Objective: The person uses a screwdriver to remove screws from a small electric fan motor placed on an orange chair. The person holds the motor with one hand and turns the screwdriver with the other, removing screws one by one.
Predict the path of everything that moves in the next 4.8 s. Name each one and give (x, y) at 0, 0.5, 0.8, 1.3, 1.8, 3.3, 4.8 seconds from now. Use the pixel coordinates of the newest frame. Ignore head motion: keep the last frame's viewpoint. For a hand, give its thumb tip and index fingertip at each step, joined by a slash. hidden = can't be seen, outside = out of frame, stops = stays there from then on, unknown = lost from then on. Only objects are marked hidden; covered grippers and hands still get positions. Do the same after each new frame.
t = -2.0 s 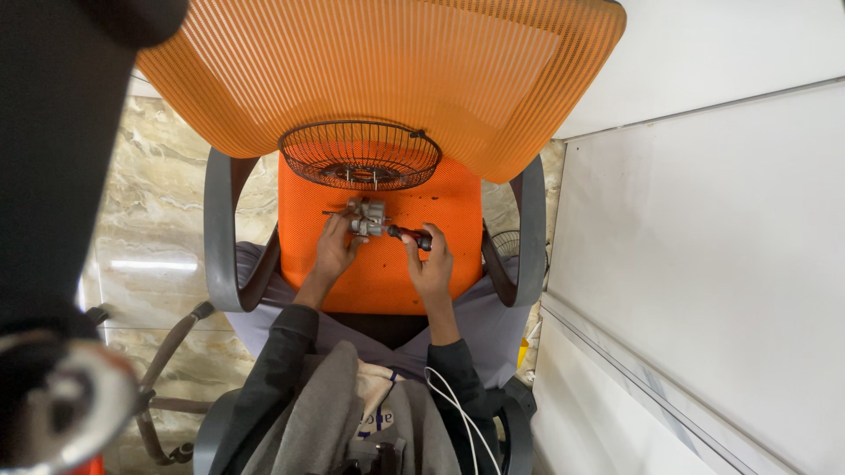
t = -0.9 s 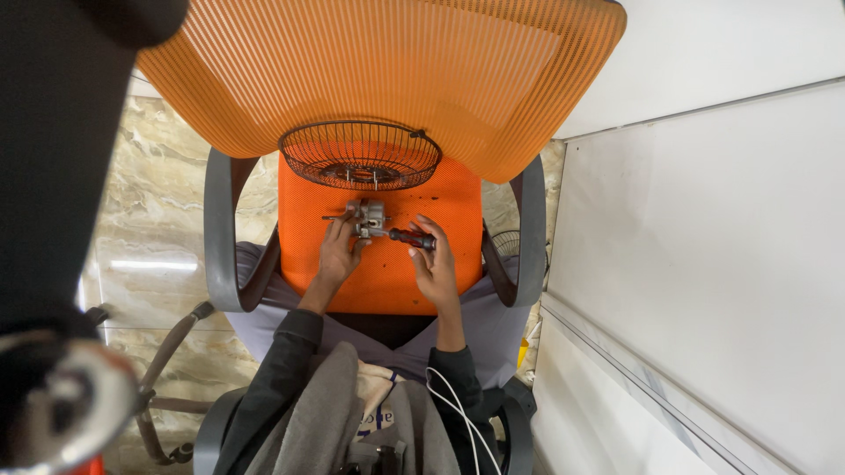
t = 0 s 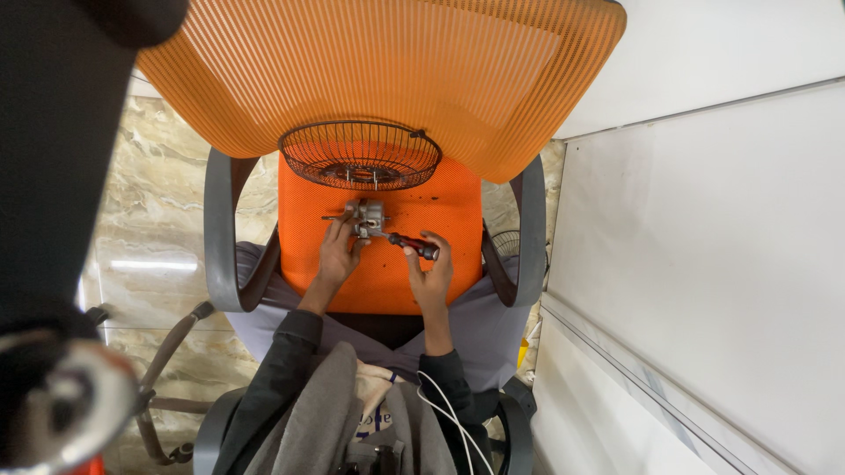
red and black screwdriver: (409, 244) (408, 238) (405, 244) (408, 247) (407, 239) (408, 226) (394, 228)
left hand: (368, 239)/(357, 218) (367, 238)/(359, 222) (368, 239)/(360, 223) (369, 239)/(361, 223) (368, 239)/(360, 218) (371, 241)/(361, 218) (356, 220)/(360, 213)
right hand: (407, 249)/(427, 236) (401, 245)/(424, 227) (399, 247)/(418, 231) (405, 252)/(419, 238) (410, 249)/(420, 228) (402, 231)/(424, 220) (402, 245)/(392, 226)

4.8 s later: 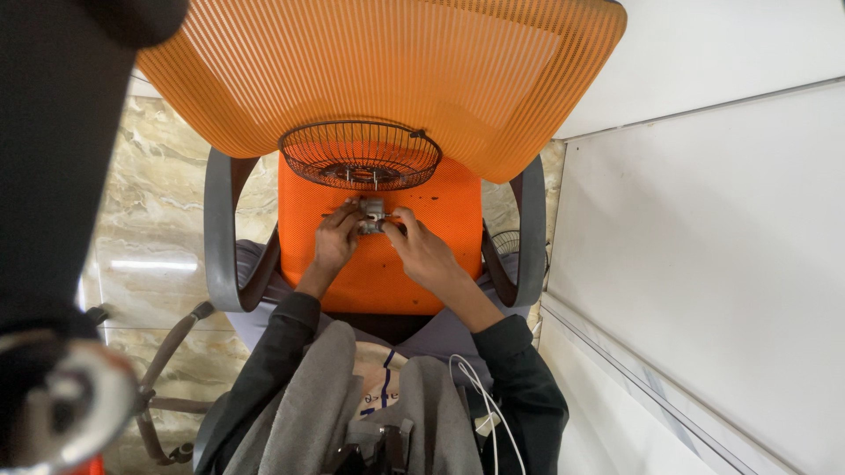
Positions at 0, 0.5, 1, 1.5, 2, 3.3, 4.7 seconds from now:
right hand: (401, 245)/(392, 226) (397, 239)/(407, 219) (405, 239)/(403, 221) (410, 238)/(404, 224) (407, 245)/(400, 227) (409, 240)/(402, 222) (400, 236)/(411, 216)

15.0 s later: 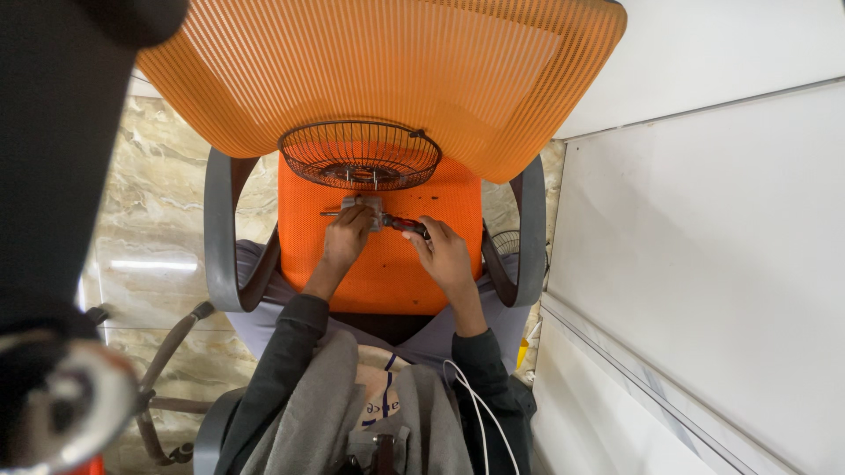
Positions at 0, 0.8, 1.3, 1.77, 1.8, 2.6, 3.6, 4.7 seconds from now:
left hand: (367, 218)/(370, 215) (362, 220)/(370, 209) (362, 218)/(370, 208) (365, 216)/(371, 208) (365, 217)/(371, 207) (364, 216)/(367, 208) (374, 237)/(364, 192) (370, 219)/(379, 209)
right hand: (407, 238)/(422, 220) (421, 233)/(421, 213) (423, 232)/(422, 211) (418, 236)/(419, 216) (419, 235)/(419, 215) (400, 235)/(410, 210) (426, 234)/(417, 210) (407, 233)/(414, 208)

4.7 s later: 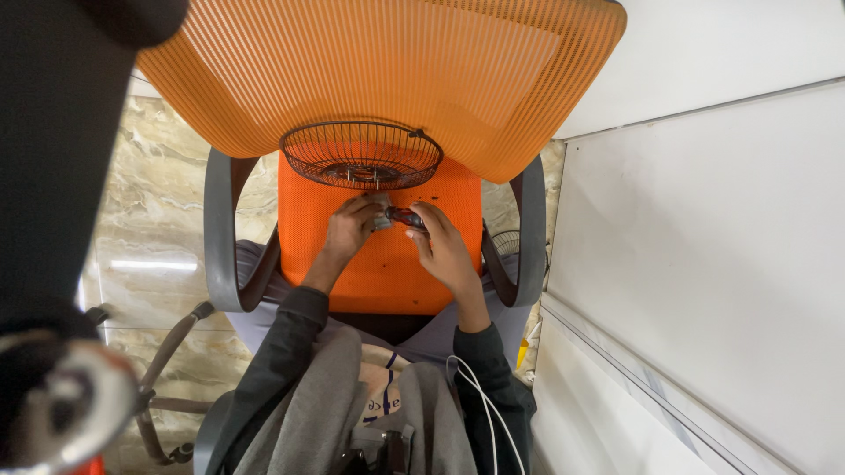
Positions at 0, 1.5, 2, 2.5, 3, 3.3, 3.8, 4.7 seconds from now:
right hand: (408, 232)/(415, 207) (405, 225)/(404, 204) (402, 228)/(406, 204) (407, 228)/(402, 209) (407, 227)/(408, 206) (400, 223)/(414, 207) (397, 219)/(407, 208) (406, 222)/(415, 200)

